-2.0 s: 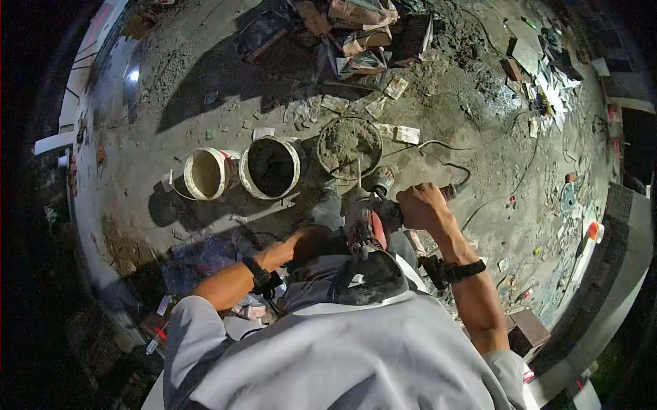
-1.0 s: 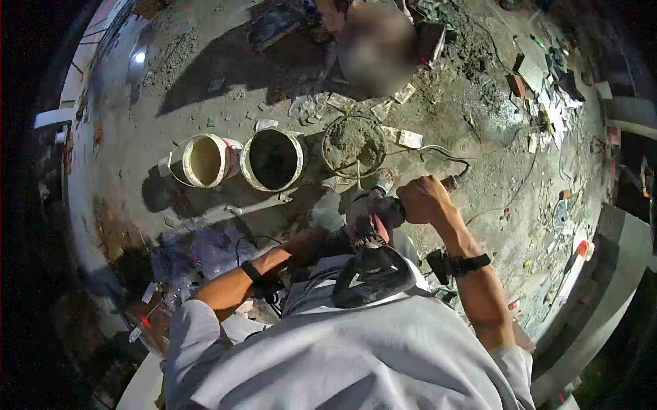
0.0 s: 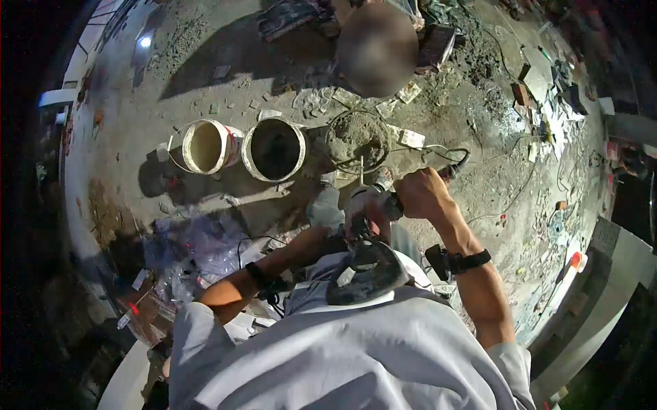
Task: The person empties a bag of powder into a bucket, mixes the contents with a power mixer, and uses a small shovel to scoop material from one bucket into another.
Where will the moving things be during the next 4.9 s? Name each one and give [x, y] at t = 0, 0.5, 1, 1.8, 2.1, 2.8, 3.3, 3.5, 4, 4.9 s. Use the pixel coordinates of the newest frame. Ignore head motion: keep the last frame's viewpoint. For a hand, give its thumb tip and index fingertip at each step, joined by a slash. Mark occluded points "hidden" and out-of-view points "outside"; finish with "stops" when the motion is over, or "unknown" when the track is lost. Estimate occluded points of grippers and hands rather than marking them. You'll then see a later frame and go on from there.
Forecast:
red and grey power mixer: [368, 215] [368, 213] [374, 211] [396, 200] [399, 196] [405, 191] stops
left hand: [340, 248]/[342, 243] [346, 249]/[343, 242] [350, 248]/[351, 232] [380, 238]/[372, 226] [378, 228]/[375, 221] [387, 226]/[380, 218] [382, 229]/[379, 218] [380, 231]/[376, 220] [378, 230]/[372, 227] [395, 219]/[392, 213]
right hand: [410, 201]/[409, 196] [402, 197]/[408, 192] [407, 193]/[412, 188] [425, 175]/[428, 172] [424, 172]/[427, 167] [437, 173]/[439, 167] [435, 175]/[439, 168] [434, 177]/[437, 170] [443, 183]/[442, 178] [446, 183]/[443, 178]

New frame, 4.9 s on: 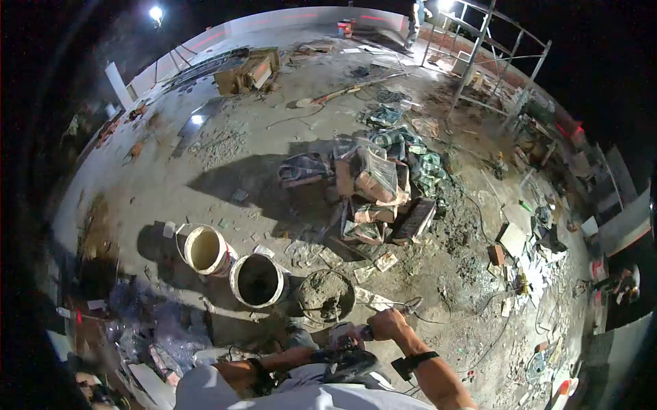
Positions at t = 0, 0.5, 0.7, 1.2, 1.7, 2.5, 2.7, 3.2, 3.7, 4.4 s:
red and grey power mixer: [347, 339] [346, 344] [349, 348] [351, 349] [346, 350] [303, 344] [299, 344] [295, 339] [290, 338] [299, 353]
left hand: [338, 361]/[338, 357] [315, 364]/[314, 360] [314, 368]/[314, 362] [316, 370]/[314, 364] [309, 372]/[308, 365] [263, 347]/[269, 345] [260, 346]/[265, 346] [249, 338]/[256, 338] [250, 332]/[251, 334] [257, 341]/[261, 341]
right hand: [376, 333]/[376, 329] [374, 333]/[377, 329] [378, 338]/[381, 335] [380, 343]/[383, 339] [378, 342]/[380, 338] [332, 344]/[334, 339] [327, 343]/[330, 339] [330, 343]/[332, 338] [324, 343]/[327, 339] [328, 358]/[330, 353]

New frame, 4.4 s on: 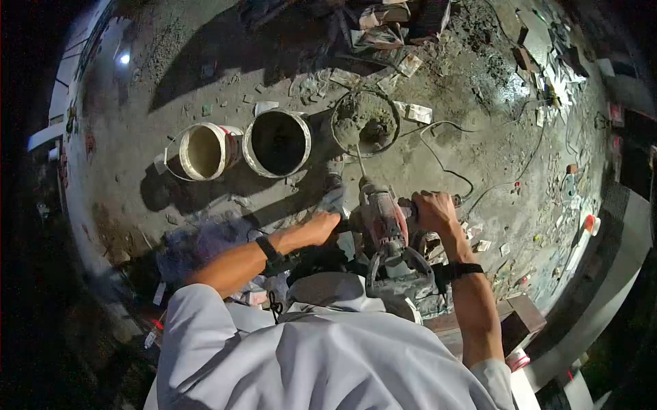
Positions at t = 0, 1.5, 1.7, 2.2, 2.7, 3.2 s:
red and grey power mixer: [383, 218] [388, 220] [390, 225] [395, 233] [397, 237] [399, 240]
left hand: [325, 227]/[329, 223] [354, 231]/[354, 228] [354, 238]/[351, 235] [362, 244]/[362, 243] [365, 252]/[364, 251] [367, 254]/[366, 253]
right hand: [420, 211]/[420, 204] [414, 217]/[415, 210] [416, 219]/[417, 212] [418, 231]/[419, 220] [422, 234]/[422, 226] [423, 236]/[423, 229]

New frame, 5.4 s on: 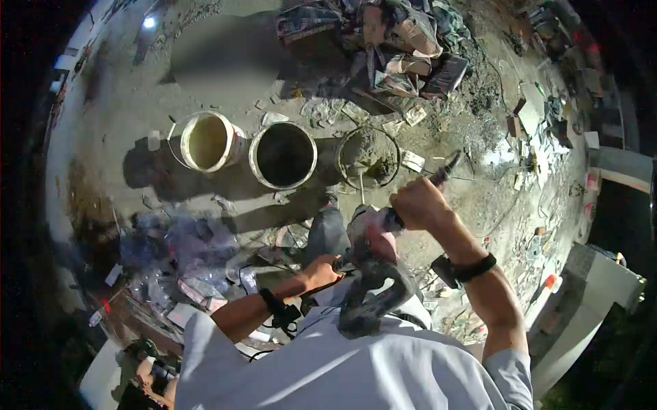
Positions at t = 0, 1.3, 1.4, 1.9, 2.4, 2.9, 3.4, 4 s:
red and grey power mixer: [374, 236] [372, 244] [367, 246] [372, 235] [377, 229] [377, 224] [392, 218] [404, 215]
left hand: [336, 279]/[336, 266] [361, 274]/[359, 265] [361, 279]/[357, 269] [367, 270]/[363, 260] [362, 266]/[361, 254] [362, 262]/[364, 250] [367, 252]/[362, 244] [365, 244]/[357, 233]
right hand: [408, 213]/[409, 209] [391, 216]/[392, 209] [392, 216]/[391, 210] [397, 203]/[396, 197] [402, 198]/[401, 191] [407, 192]/[406, 187] [423, 196]/[427, 190] [440, 198]/[440, 192]

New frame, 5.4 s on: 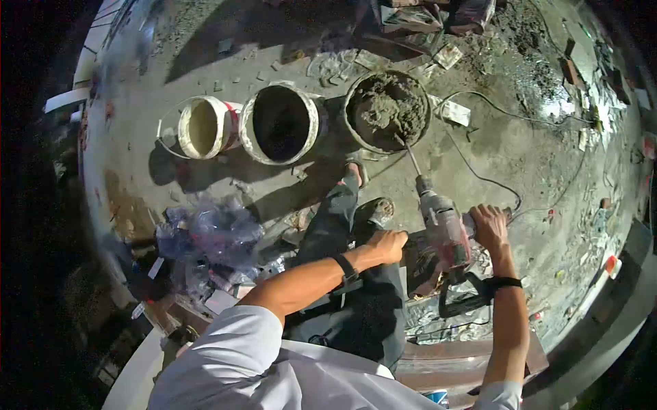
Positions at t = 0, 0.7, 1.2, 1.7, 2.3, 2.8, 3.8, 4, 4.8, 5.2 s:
black square scoop: hidden hidden hidden hidden [295, 139] [285, 134] [404, 142] [403, 142] [403, 148] [394, 151]
left hand: [396, 249]/[397, 243] [396, 249]/[397, 246] [394, 263]/[401, 251] [252, 238]/[254, 226] [236, 219]/[238, 214] [250, 221]/[252, 217] [279, 235]/[281, 233] [280, 235]/[282, 233] [276, 233]/[279, 231] [264, 221]/[267, 219]
right hand: [473, 221]/[475, 214] [473, 225]/[472, 217] [477, 227]/[471, 215] [287, 144]/[284, 140] [293, 130]/[297, 130] [300, 134]/[299, 119] [417, 162]/[425, 155] [419, 161]/[425, 155] [420, 162]/[428, 155] [407, 166]/[415, 163]

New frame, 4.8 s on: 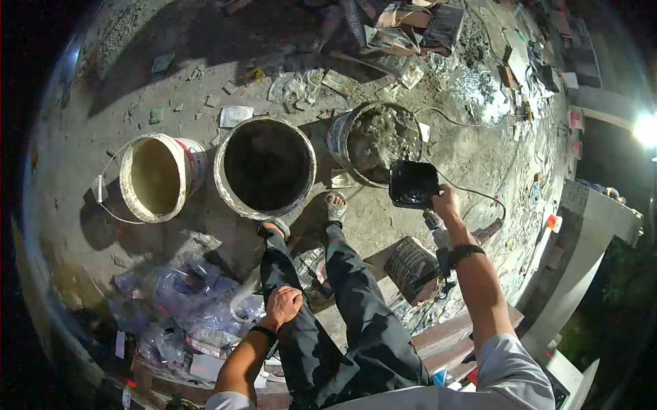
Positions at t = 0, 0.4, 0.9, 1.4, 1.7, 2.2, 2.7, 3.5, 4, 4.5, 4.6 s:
red and grey power mixer: [449, 249] [449, 249] [449, 249] [449, 249] [449, 249] [452, 249] [449, 256] [458, 295] [477, 296] [498, 267] [501, 259]
black square scoop: [414, 184] [408, 188] [290, 193] hidden hidden hidden hidden hidden hidden hidden hidden
left hand: [300, 296]/[300, 293] [276, 286]/[274, 281] [248, 322]/[249, 309] [262, 328]/[257, 316] [316, 311]/[313, 296] [437, 284]/[417, 265] [425, 275]/[420, 273] [410, 314]/[407, 306] [438, 329]/[432, 318] [472, 309]/[453, 306] [479, 302]/[459, 300]
right hand: [435, 197]/[437, 188] [426, 203]/[430, 198] [314, 214]/[321, 201] [294, 246]/[302, 230] [380, 330]/[381, 316] [494, 290]/[501, 279] [465, 246]/[463, 241] [499, 288]/[498, 282] [521, 286]/[518, 278] [542, 246]/[540, 241] [544, 236]/[542, 231]

